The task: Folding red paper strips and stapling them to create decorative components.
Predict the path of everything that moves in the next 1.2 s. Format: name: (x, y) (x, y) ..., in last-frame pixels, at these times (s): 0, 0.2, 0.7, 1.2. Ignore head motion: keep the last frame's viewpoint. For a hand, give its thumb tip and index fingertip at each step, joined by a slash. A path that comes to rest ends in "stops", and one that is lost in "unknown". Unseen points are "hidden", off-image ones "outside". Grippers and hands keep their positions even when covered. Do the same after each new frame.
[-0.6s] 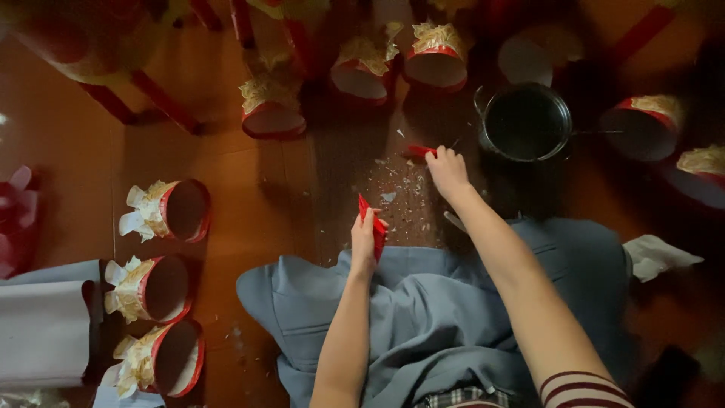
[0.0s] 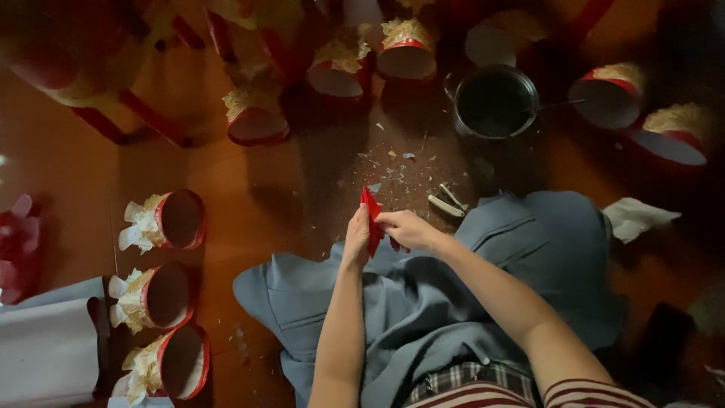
right hand: (385, 226)/(370, 229) (382, 231)/(380, 242) (380, 247)/(377, 223) (406, 225)/(395, 205)

